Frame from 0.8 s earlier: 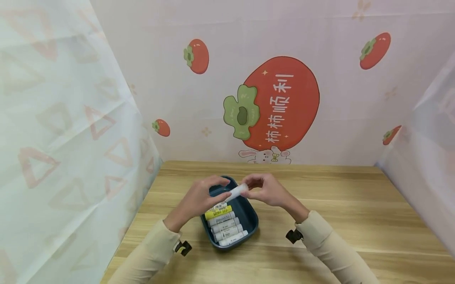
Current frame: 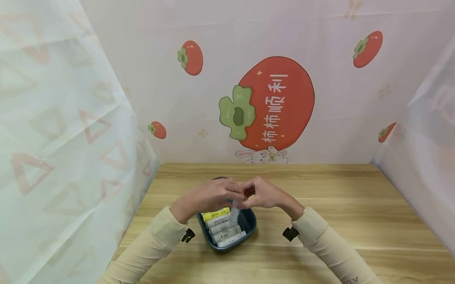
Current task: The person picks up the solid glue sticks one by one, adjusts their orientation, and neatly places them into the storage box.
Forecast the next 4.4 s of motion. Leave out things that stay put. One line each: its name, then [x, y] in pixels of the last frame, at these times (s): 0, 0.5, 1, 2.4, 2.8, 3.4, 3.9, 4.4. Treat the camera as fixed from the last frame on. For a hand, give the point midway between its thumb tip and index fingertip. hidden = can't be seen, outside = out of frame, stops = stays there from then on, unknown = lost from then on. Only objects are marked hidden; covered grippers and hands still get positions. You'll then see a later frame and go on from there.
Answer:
white glue stick: [235, 209] [238, 213] [230, 187] [217, 188] [213, 190] [211, 193] stops
left hand: [236, 208] [232, 207] [214, 186] [194, 212] [197, 215] unknown
right hand: [234, 205] [232, 207] [241, 192] [223, 186] [219, 190] [218, 192] stops

